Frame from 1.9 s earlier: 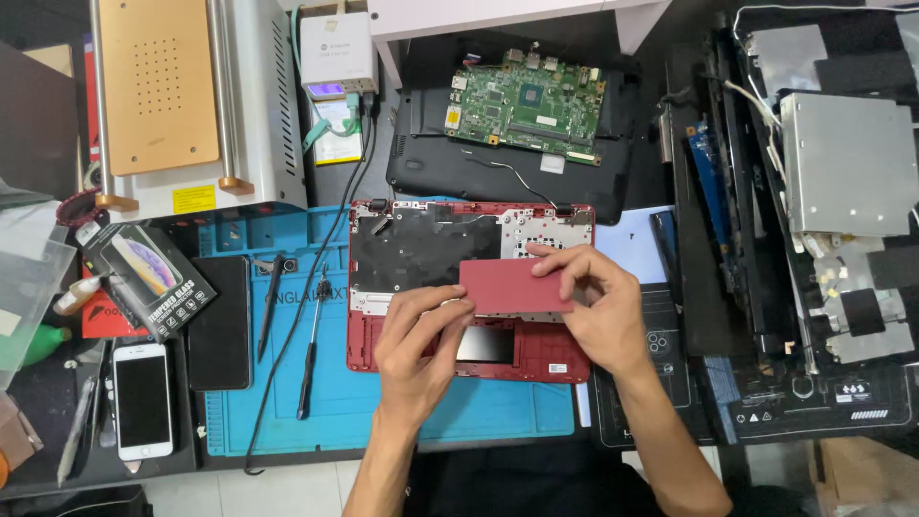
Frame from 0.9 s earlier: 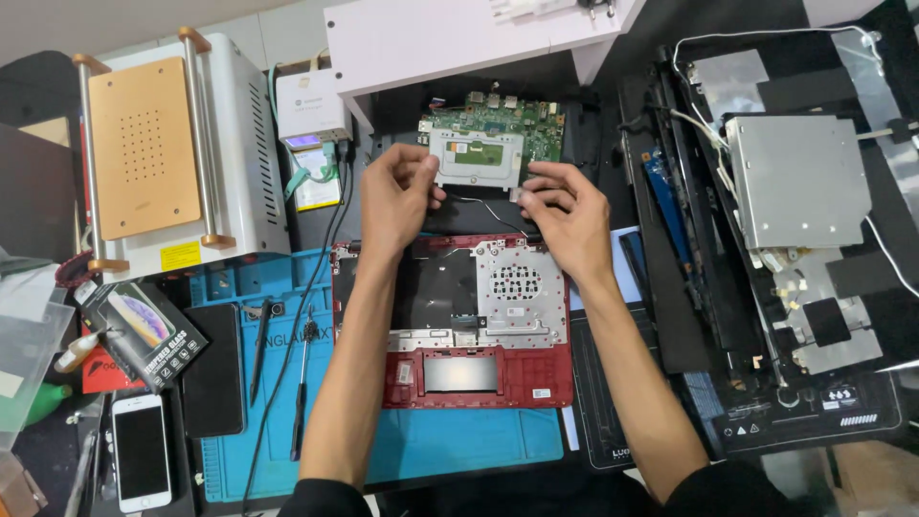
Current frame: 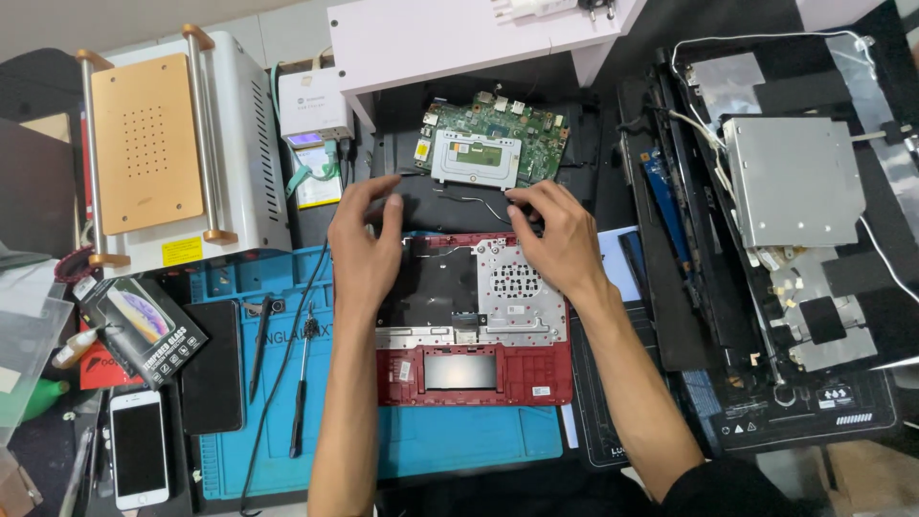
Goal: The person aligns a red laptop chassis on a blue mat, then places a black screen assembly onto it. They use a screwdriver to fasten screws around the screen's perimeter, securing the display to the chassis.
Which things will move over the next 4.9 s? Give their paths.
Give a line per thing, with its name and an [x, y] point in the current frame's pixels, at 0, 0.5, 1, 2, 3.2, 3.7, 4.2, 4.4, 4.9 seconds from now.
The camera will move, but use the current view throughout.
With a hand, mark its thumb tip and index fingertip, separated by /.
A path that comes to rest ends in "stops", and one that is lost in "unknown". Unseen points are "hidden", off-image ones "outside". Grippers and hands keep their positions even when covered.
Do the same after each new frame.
left hand: [394, 197]/[394, 176] [376, 258]/[367, 237] [373, 260]/[361, 240] [358, 264]/[333, 247] [353, 259]/[321, 248] [424, 323]/[395, 278] [469, 402]/[454, 378] [469, 406]/[456, 383] [470, 415]/[456, 393]
right hand: [514, 210]/[512, 195] [497, 233]/[503, 229] [509, 222]/[521, 222] [561, 189]/[581, 209] [562, 190]/[577, 197] [539, 207]/[549, 194] [488, 391]/[494, 360] [487, 415]/[482, 379] [486, 416]/[483, 382]

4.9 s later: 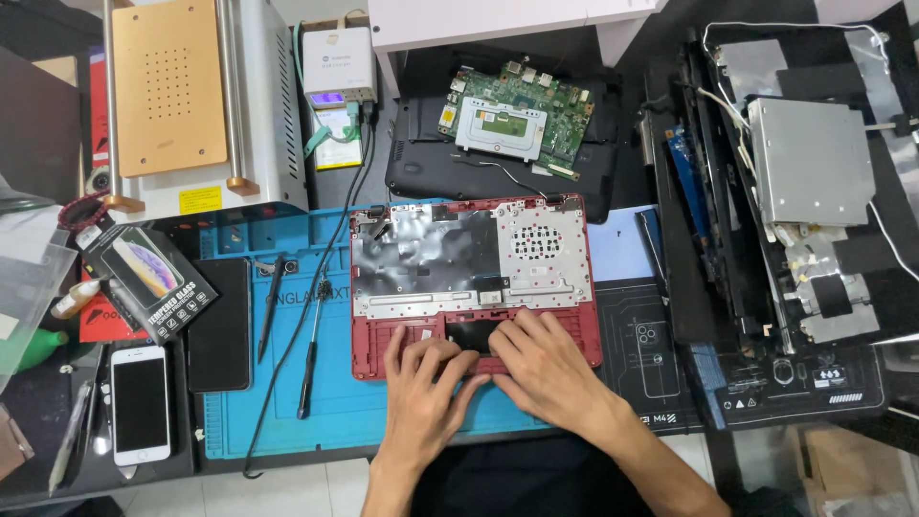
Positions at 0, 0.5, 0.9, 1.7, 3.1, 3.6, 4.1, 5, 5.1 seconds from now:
left hand: [484, 377]/[472, 355] [483, 411]/[475, 407] [414, 330]/[398, 304] [355, 238]/[348, 207] [347, 216]/[349, 206] [344, 201]/[345, 201] stops
right hand: [498, 380]/[497, 346] [494, 385]/[500, 359] [494, 381]/[495, 357] [552, 217]/[558, 186] [554, 209]/[558, 190] [558, 208]/[555, 186] [558, 207]/[556, 188] [563, 194]/[561, 193] [563, 191]/[562, 188]

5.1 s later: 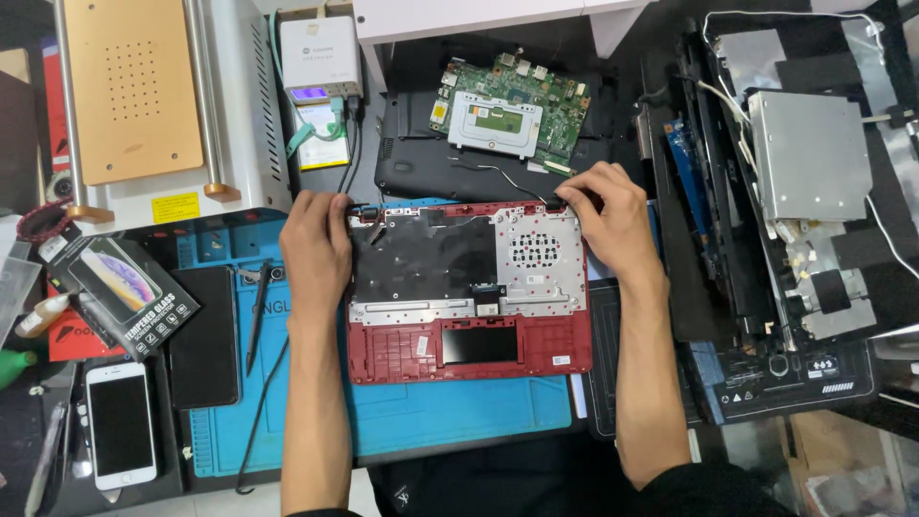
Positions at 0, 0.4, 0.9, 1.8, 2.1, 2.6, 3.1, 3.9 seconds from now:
red laptop chassis: [468, 292] [468, 290] [470, 292] [468, 296] [472, 301] [476, 298] [477, 268] [470, 247]
left hand: [338, 197]/[340, 200] [338, 196]/[340, 199] [339, 196]/[339, 203] [464, 389]/[459, 367] [469, 397]/[459, 372] [370, 389]/[369, 344] [324, 326]/[316, 295] [316, 287]/[294, 258]
right hand: [567, 190]/[566, 187] [561, 183]/[569, 177] [560, 181]/[580, 173] [504, 392]/[506, 363] [507, 397]/[515, 367] [528, 389]/[530, 359] [618, 277]/[633, 249] [582, 224]/[585, 200]

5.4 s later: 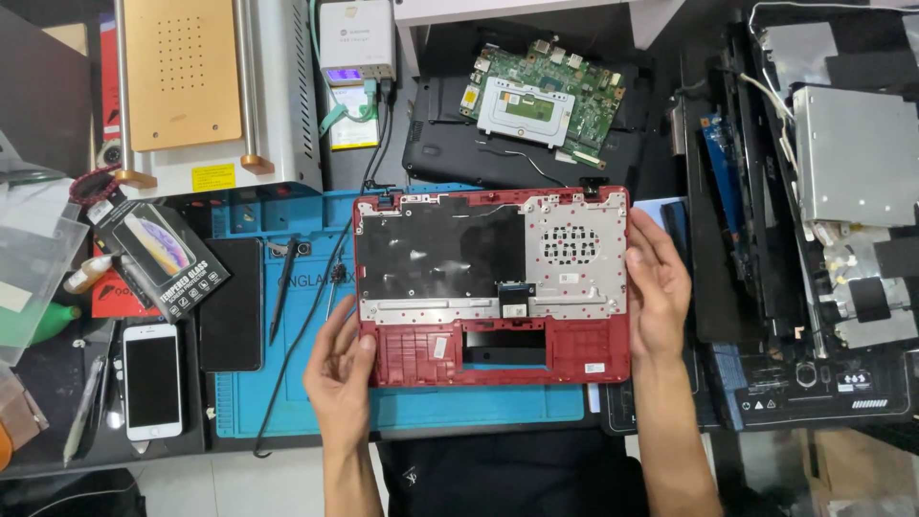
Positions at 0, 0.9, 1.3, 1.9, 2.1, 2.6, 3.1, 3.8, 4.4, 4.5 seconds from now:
red laptop chassis: [492, 287] [495, 269] [505, 230] [535, 147] [548, 130] [550, 120] [536, 133] stops
black Acer screen assembly: [503, 345] [503, 345] [503, 345] [503, 345] [503, 345] [503, 345] [503, 345] [489, 287] [483, 316] [481, 317]
left hand: [370, 339]/[344, 300] [377, 302]/[357, 265] [372, 242]/[361, 208] [403, 142]/[398, 115] [419, 132]/[413, 103] [429, 135]/[414, 105] [372, 229]/[357, 205] [391, 247]/[356, 218] [381, 264]/[357, 255] [379, 265]/[355, 256]
right hand: [630, 254]/[640, 213] [620, 259]/[636, 198] [626, 240]/[649, 176] [645, 198]/[658, 159] [657, 178]/[675, 141] [636, 179]/[666, 139] [610, 265]/[640, 220] [592, 272]/[633, 225] [591, 276]/[630, 245] [593, 274]/[631, 250]

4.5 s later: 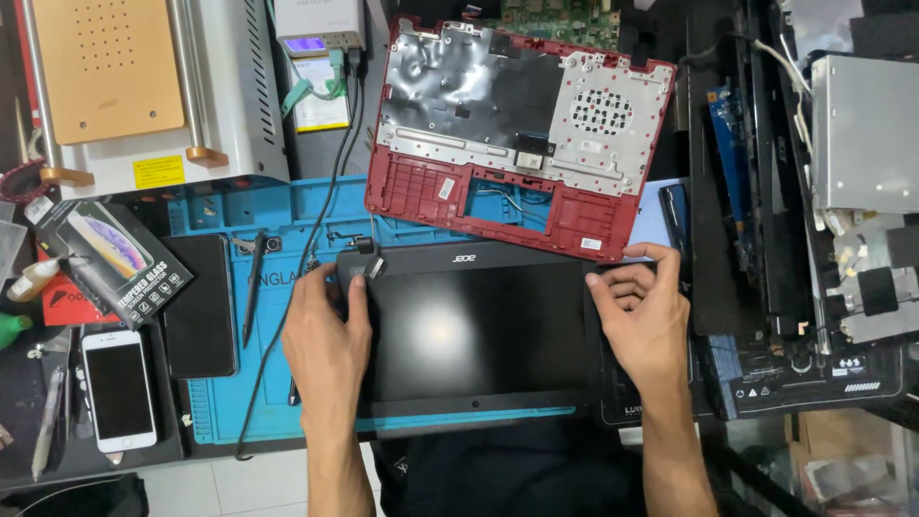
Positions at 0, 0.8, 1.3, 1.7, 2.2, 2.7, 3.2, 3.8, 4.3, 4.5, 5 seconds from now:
red laptop chassis: [518, 141] [522, 140] [527, 130] [530, 132] [533, 109] [534, 97] [493, 101] [513, 99] stops
left hand: [356, 279]/[330, 269] [414, 188]/[375, 139] [399, 177]/[377, 135] [396, 167]/[376, 136] [402, 150]/[383, 117] [397, 149]/[383, 120] [370, 183]/[350, 144] [335, 285]/[319, 257] [360, 281]/[340, 255] [367, 279]/[350, 260] [350, 273]/[346, 272]
right hand: [592, 277]/[633, 250] [611, 238]/[635, 196] [638, 207]/[656, 170] [660, 205]/[674, 170] [662, 184]/[682, 149] [654, 172]/[663, 137] [613, 200]/[617, 155] [548, 259]/[554, 229] [476, 274]/[473, 237] [470, 276]/[473, 243] [460, 289]/[472, 252]

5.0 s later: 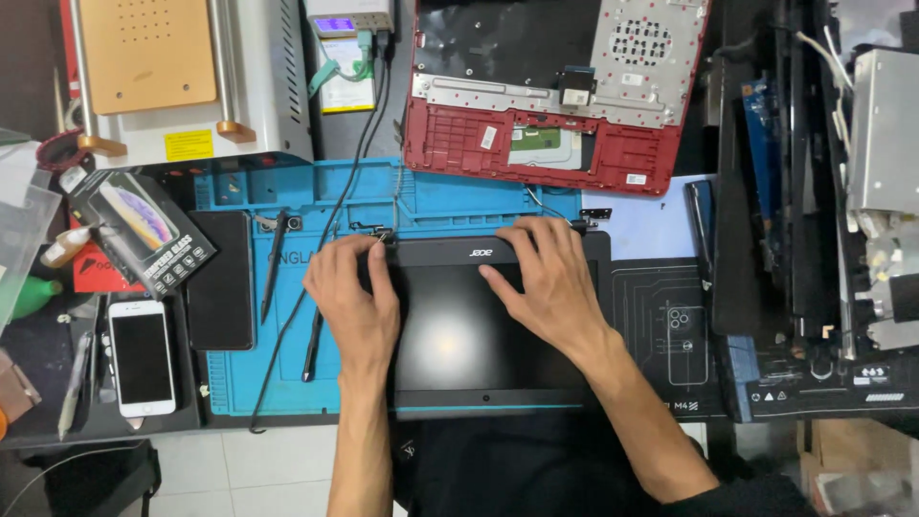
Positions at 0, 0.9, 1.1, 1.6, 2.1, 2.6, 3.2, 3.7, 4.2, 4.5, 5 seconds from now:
black Acer screen assembly: [484, 322] [495, 344] [494, 342] [493, 346] [500, 359] [444, 343] [458, 202] [463, 262] [490, 256] [490, 266] [501, 260]
left hand: [380, 248]/[376, 246] [402, 269]/[396, 258] [453, 288]/[452, 262] [446, 296]/[426, 261] [406, 334]/[374, 312] [341, 328]/[301, 313] [350, 344]/[346, 303] [323, 231]/[335, 212] [382, 216]/[369, 211] [380, 229]/[364, 226] [383, 224]/[367, 208]
right hand: [487, 273]/[502, 237] [490, 288]/[511, 255] [496, 292]/[510, 257] [500, 292]/[502, 256] [509, 307]/[518, 280] [510, 321]/[517, 316] [546, 281]/[550, 236] [680, 253]/[683, 236] [606, 245]/[629, 203] [604, 252]/[626, 220] [618, 244]/[640, 213]

